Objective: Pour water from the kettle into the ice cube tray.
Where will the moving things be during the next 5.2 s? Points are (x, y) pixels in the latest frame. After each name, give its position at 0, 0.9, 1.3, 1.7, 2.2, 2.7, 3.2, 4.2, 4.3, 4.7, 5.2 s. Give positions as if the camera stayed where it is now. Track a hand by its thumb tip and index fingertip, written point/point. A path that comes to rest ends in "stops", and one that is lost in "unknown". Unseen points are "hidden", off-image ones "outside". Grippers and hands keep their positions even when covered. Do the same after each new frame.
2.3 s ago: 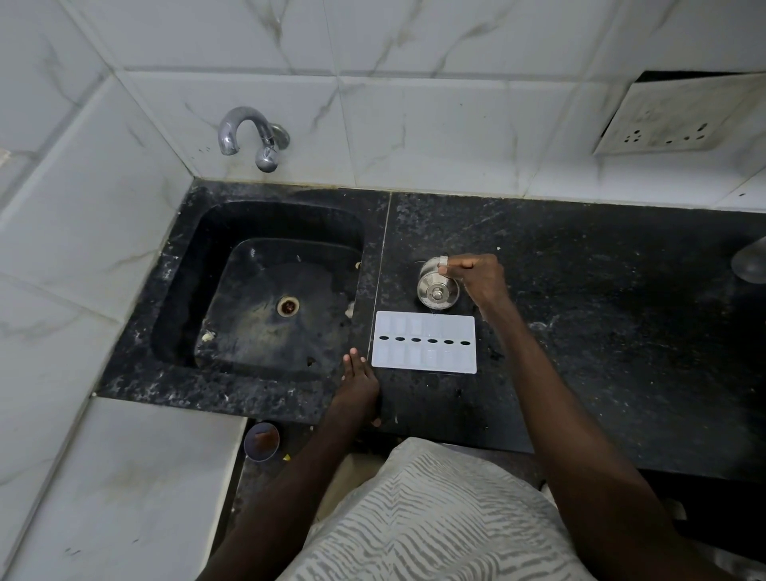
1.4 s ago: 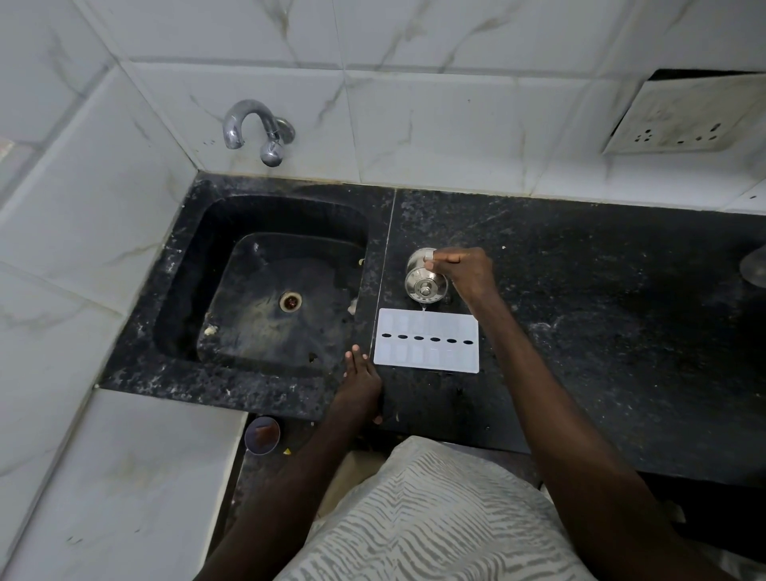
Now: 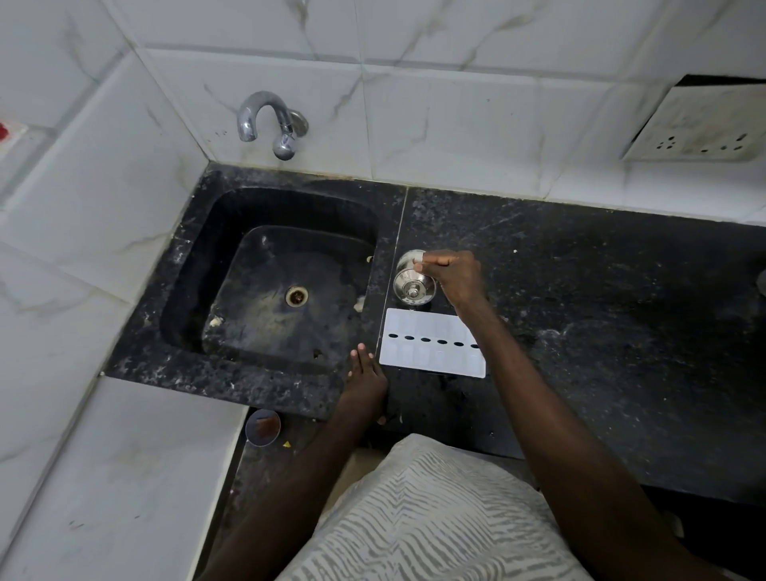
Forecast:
small steel kettle: (414, 280) (407, 279) (399, 276) (399, 274) (419, 276) (479, 304) (484, 323) (486, 317) (486, 316) (471, 318) (468, 315)
left hand: (380, 421)/(366, 352) (380, 419)/(367, 352) (380, 419)/(367, 352) (378, 420)/(367, 352) (379, 419)/(368, 352) (381, 420)/(367, 353) (383, 417)/(366, 353) (381, 415)/(366, 353) (381, 420)/(366, 353) (381, 412)/(366, 352) (381, 406)/(367, 352)
right hand: (416, 271)/(422, 262) (413, 268)/(417, 260) (403, 268)/(405, 257) (403, 266)/(405, 256) (431, 261)/(435, 259) (486, 289)/(489, 285) (486, 317)/(490, 305) (491, 312)/(495, 300) (490, 308)/(495, 297) (474, 313)/(479, 301) (472, 313)/(476, 300)

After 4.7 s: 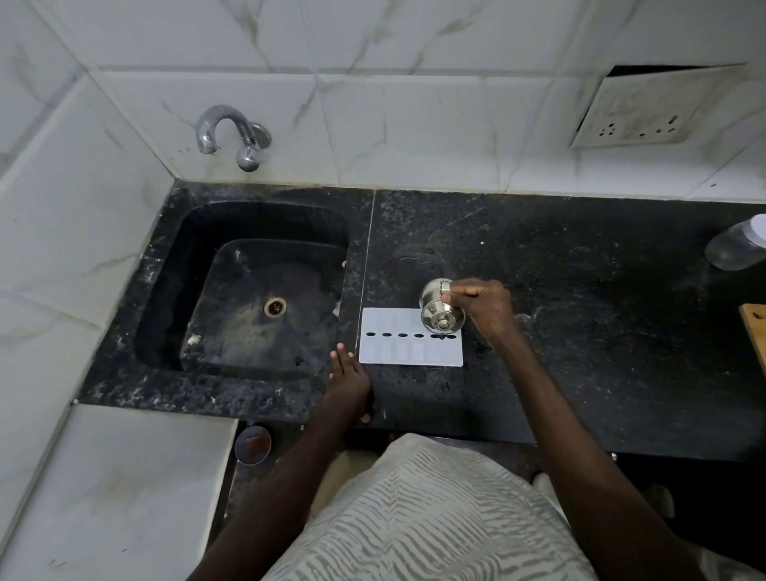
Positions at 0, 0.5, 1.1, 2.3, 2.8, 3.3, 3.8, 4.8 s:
small steel kettle: (442, 308) (439, 305) (431, 309) (416, 305) (408, 305) (408, 304) (394, 307) (384, 307)
right hand: (444, 302)/(448, 291) (443, 303)/(445, 291) (435, 299)/(439, 291) (420, 293)/(423, 286) (411, 299)/(415, 288) (413, 299)/(416, 288) (399, 296)/(402, 288) (386, 300)/(388, 290)

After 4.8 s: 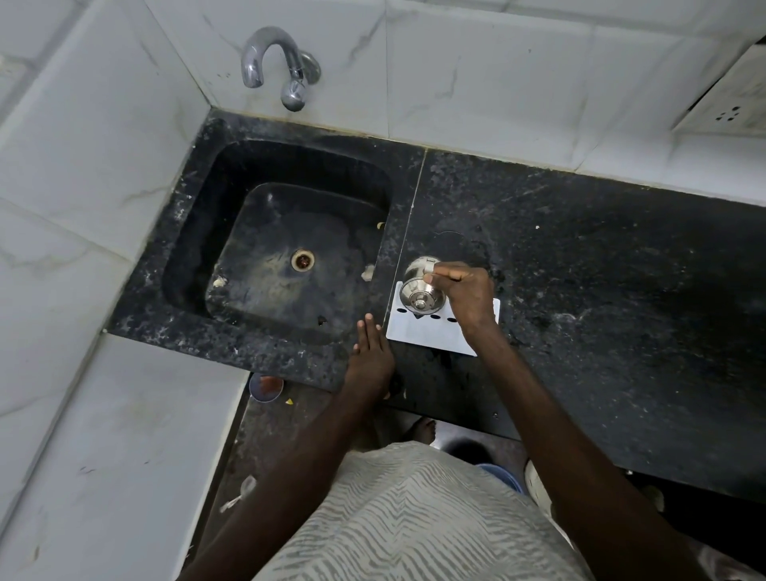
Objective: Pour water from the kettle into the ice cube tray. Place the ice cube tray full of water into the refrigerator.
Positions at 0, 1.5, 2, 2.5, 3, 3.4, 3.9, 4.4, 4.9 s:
small steel kettle: (423, 287) (412, 277) (451, 243) (459, 234) stops
white ice cube tray: (443, 319) (443, 319) (443, 319) (443, 319) (443, 319) (443, 319) (441, 323) (436, 336) (428, 338)
left hand: (382, 389)/(373, 326) (380, 382)/(373, 326) (382, 383)/(373, 325) (383, 389)/(375, 323) (382, 388)/(375, 324) (379, 388)/(375, 323) (381, 329)/(378, 325) (382, 349)/(381, 327) (370, 351)/(374, 326)
right hand: (427, 281)/(431, 270) (419, 263)/(422, 256) (460, 221)/(462, 225) (470, 214)/(471, 217) (484, 226)/(483, 225) (492, 326)/(499, 314) (488, 336)/(494, 317) (485, 343)/(494, 325) (476, 346)/(485, 329)

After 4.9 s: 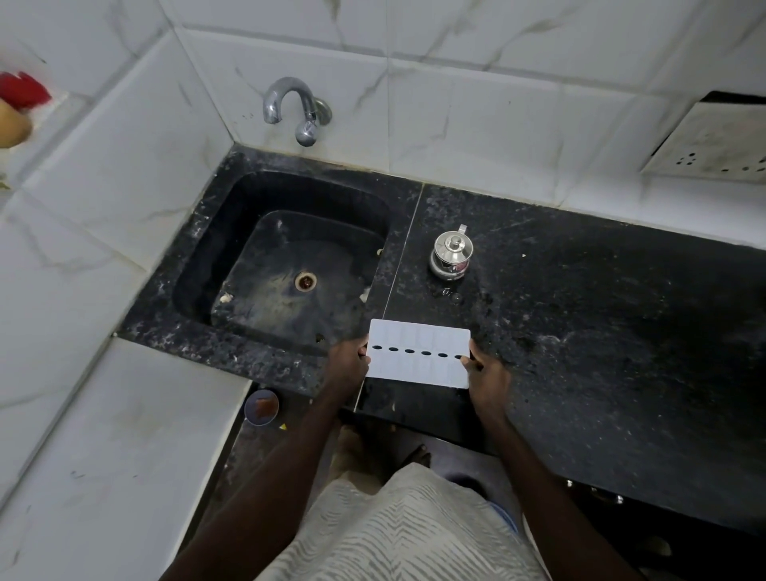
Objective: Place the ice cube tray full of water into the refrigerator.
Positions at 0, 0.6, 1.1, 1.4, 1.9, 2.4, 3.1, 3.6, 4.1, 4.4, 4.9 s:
white ice cube tray: (418, 352) (359, 327) (309, 300) (288, 281) (264, 275) (228, 312) (172, 422) (94, 580) outside outside outside
left hand: (362, 362)/(368, 340) (307, 344)/(309, 326) (265, 318)/(264, 307) (240, 284)/(239, 285) (214, 282)/(213, 280) (173, 344)/(177, 340) (130, 485)/(126, 479) outside outside outside outside
right hand: (463, 362)/(473, 347) (407, 328)/(410, 311) (354, 298)/(360, 287) (336, 278)/(345, 266) (320, 269)/(326, 256) (283, 284)/(283, 277) (214, 363)/(208, 356) (118, 482)/(117, 481) outside outside outside

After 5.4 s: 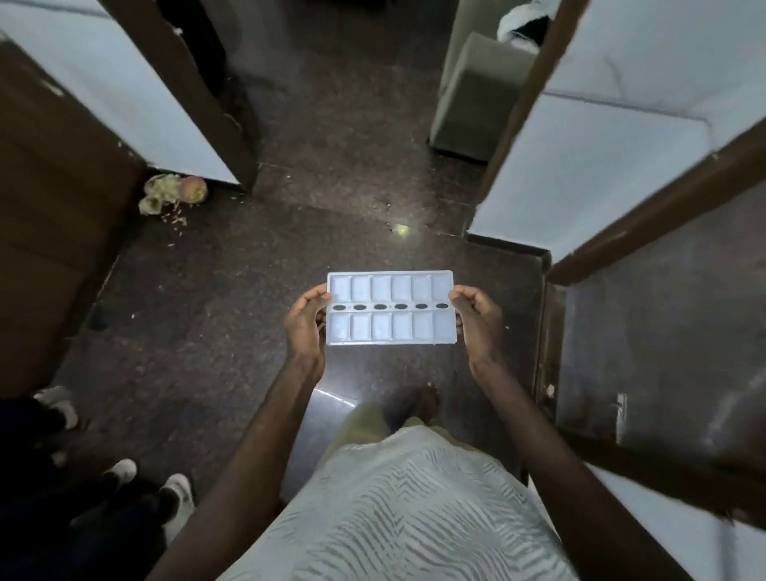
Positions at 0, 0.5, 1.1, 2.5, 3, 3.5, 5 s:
white ice cube tray: (391, 308) (360, 212) (290, 102) outside outside outside outside
left hand: (331, 300)/(331, 292) (303, 220)/(303, 213) (238, 109)/(239, 110) outside outside outside outside
right hand: (453, 297)/(451, 295) (408, 183)/(407, 185) (329, 75)/(330, 79) outside outside outside outside

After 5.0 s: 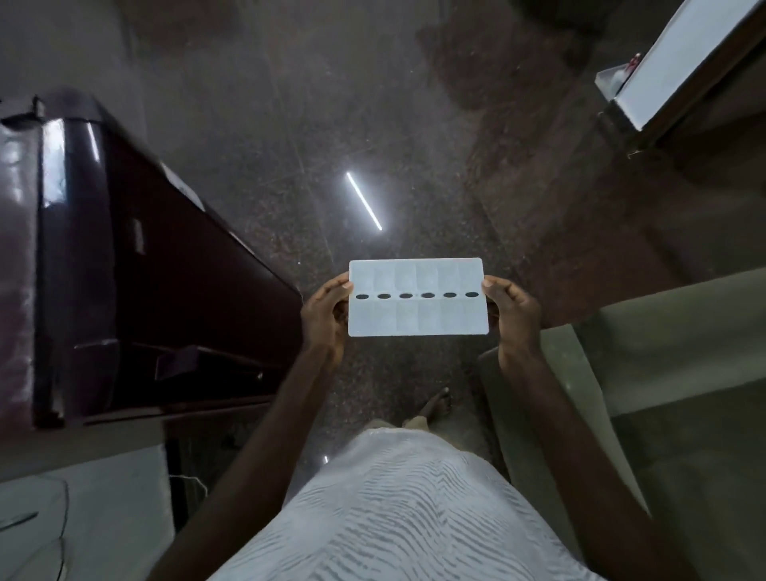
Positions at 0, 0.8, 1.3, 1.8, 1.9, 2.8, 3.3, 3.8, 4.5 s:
white ice cube tray: (418, 296) (519, 128) (536, 53) (517, 31) (514, 36) (461, 154) (417, 202) (378, 232) (347, 302)
left hand: (351, 290)/(354, 282) (463, 119)/(464, 114) (483, 47)/(483, 42) (478, 45)/(474, 42) (479, 54)/(474, 51) (480, 192)/(468, 202) (431, 245)/(425, 257) (390, 292)/(384, 295) (372, 361)/(366, 372)
right hand: (485, 285)/(481, 284) (581, 116)/(572, 124) (591, 32)/(584, 41) outside/(545, 12) outside/(535, 11) (431, 112)/(433, 121) (382, 155)/(385, 163) (343, 179)/(345, 185) (288, 219)/(289, 232)

